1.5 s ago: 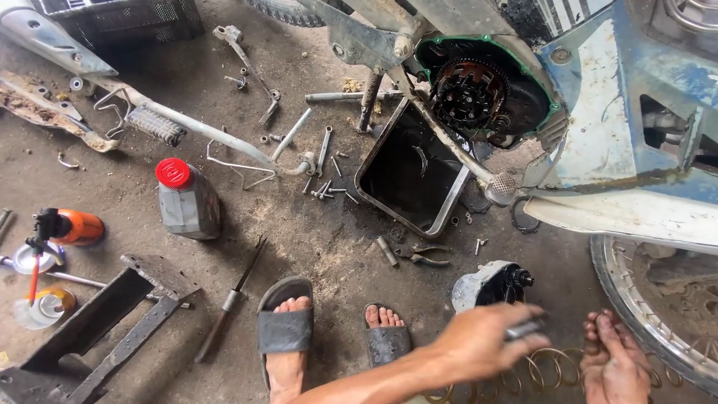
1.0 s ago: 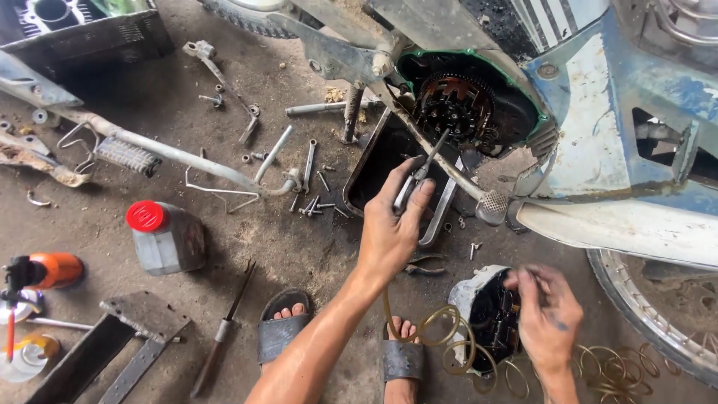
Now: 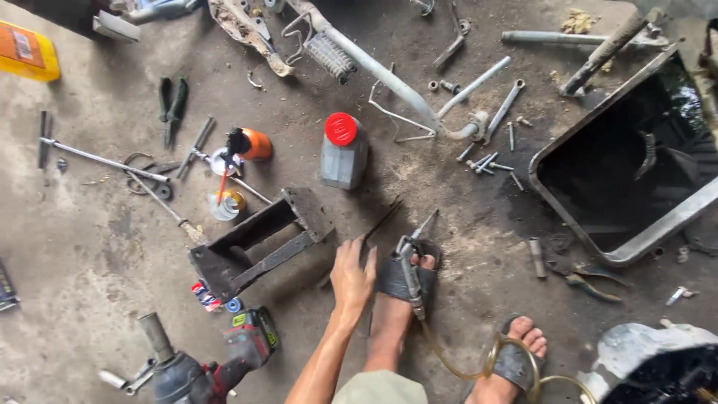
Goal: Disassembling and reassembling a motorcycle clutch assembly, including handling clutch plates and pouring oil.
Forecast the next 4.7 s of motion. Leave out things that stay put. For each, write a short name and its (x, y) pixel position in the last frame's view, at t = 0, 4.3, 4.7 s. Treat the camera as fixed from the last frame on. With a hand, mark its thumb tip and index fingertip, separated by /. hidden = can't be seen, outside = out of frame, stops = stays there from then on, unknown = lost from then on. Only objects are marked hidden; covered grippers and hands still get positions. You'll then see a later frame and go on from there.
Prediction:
red and black cordless impact wrench: (202, 370) (92, 271) (112, 255)
left hand: (379, 249)/(369, 238) (117, 262)/(74, 231) (126, 304)/(121, 268)

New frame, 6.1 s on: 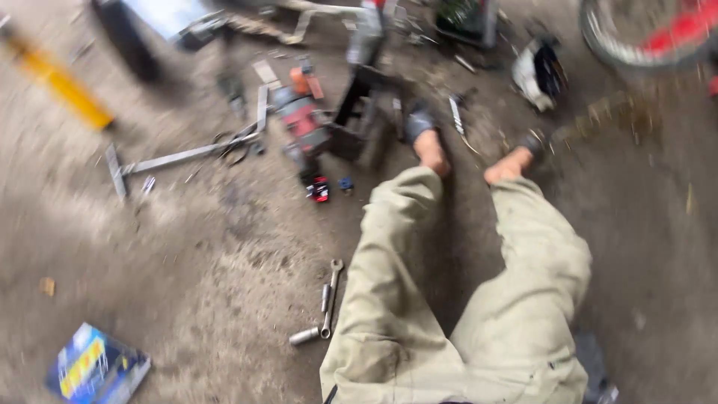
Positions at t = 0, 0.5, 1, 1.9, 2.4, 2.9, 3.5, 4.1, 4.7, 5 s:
metal-handled claw hammer: hidden hidden (282, 124) (380, 62) (435, 47) (510, 73) (506, 76) (505, 87) (502, 118) (475, 109)
long screwdriver with thick worn handle: hidden (673, 140) (678, 40) outside outside outside outside outside outside outside

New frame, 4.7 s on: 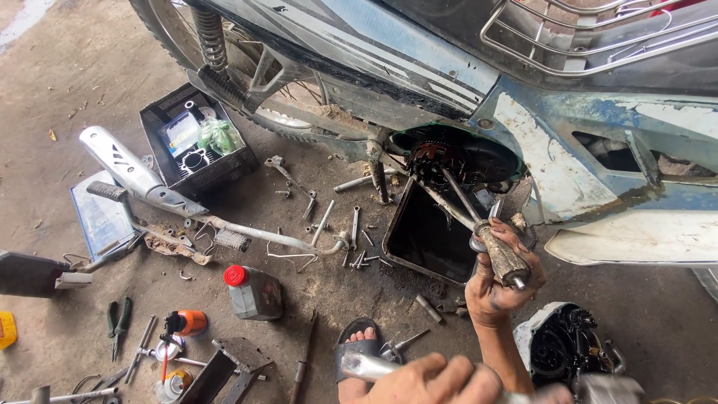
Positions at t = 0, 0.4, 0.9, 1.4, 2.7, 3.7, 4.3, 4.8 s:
metal-handled claw hammer: (482, 391) (422, 381) outside hidden hidden hidden hidden hidden
long screwdriver with thick worn handle: (486, 233) (490, 260) outside outside outside hidden hidden hidden
left hand: (416, 398)/(433, 367) (438, 392)/(449, 358) unknown
right hand: (487, 261)/(518, 253) (493, 290)/(534, 284) outside outside (552, 355)/(556, 340) (503, 301)/(514, 297) (443, 211)/(447, 200) (446, 213)/(451, 211)

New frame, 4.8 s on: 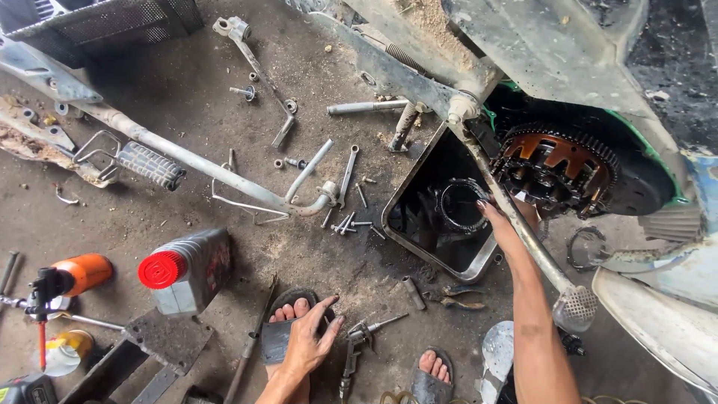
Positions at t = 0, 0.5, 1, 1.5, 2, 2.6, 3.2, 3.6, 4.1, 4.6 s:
stack of dark clutch plate rings: (463, 205) (461, 231) (460, 220) (459, 210) (458, 201) (474, 227) (464, 222) (465, 222) (492, 214) (482, 215)
left hand: (341, 320)/(333, 297) (431, 247)/(436, 217) (407, 235)/(396, 231) (440, 248)/(436, 245) (454, 233)/(450, 224) (463, 246)/(463, 234) (445, 268)/(445, 233) (296, 314)/(291, 291) (329, 306)/(320, 256) (232, 318)/(172, 321)
right hand: (482, 204)/(487, 200) (483, 240)/(486, 231) (458, 181)/(478, 182) (475, 184)/(480, 183) (492, 205)/(522, 189) (487, 244)/(490, 231) (484, 229)/(480, 223) (483, 227)/(484, 221) (502, 220)/(512, 210) (484, 254)/(495, 224)

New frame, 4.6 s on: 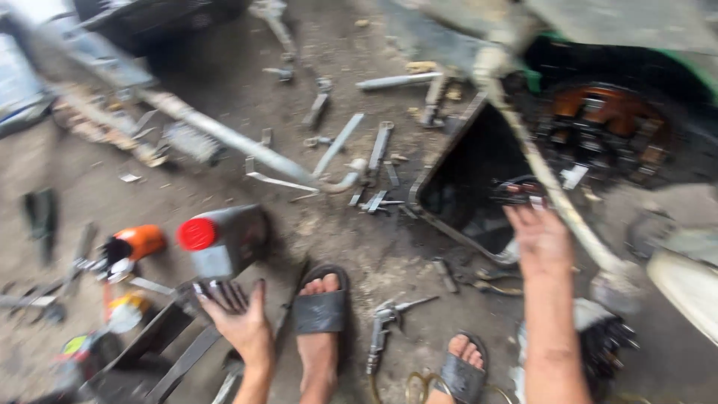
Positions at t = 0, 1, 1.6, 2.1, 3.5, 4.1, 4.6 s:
grey oil bottle with red cap: (222, 241) (414, 166) (422, 164) (396, 162) (436, 172) (412, 162) (408, 199)
stack of dark clutch plate rings: (518, 193) (503, 201) (512, 202) (502, 197) (515, 213) (506, 205) (506, 203)
left hand: (258, 283)/(206, 281) (448, 207)/(474, 182) (479, 207)/(498, 174) (450, 204)/(461, 171) (490, 225)/(509, 189) (468, 196)/(484, 161) (446, 249)/(481, 214)
right hand: (519, 235)/(533, 203) (491, 215)/(501, 199) (503, 217)/(506, 212) (534, 212)/(535, 221) (499, 205)/(488, 196) (510, 215)/(507, 212) (524, 209)/(523, 205)

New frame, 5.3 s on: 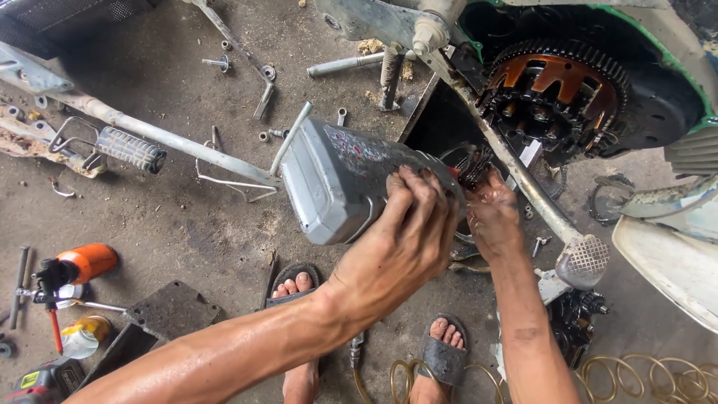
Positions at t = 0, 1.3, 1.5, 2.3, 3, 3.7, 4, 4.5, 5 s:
grey oil bottle with red cap: (365, 185) (308, 222) (232, 245) (181, 243) stops
stack of dark clutch plate rings: (469, 168) (468, 167) (474, 173) (478, 174) (468, 188) (460, 199) (467, 200) (480, 202) (501, 220)
single dark clutch plate ring: hidden hidden hidden hidden hidden hidden hidden (410, 180) (512, 144)
left hand: (436, 220)/(438, 180) (307, 256)/(295, 207) (241, 270)/(197, 247) (276, 285)/(270, 273) (315, 244)/(340, 240) (408, 217)/(392, 187) (438, 255)/(427, 179) (435, 213)/(396, 142) (559, 170)/(475, 103)
right hand: (463, 193)/(487, 174) (470, 189)/(499, 155) (492, 200)/(502, 183) (489, 203)/(499, 188) (481, 211)/(491, 206) (473, 226)/(478, 218) (466, 232)/(479, 226) (488, 224)/(495, 230) (488, 242)/(493, 245)

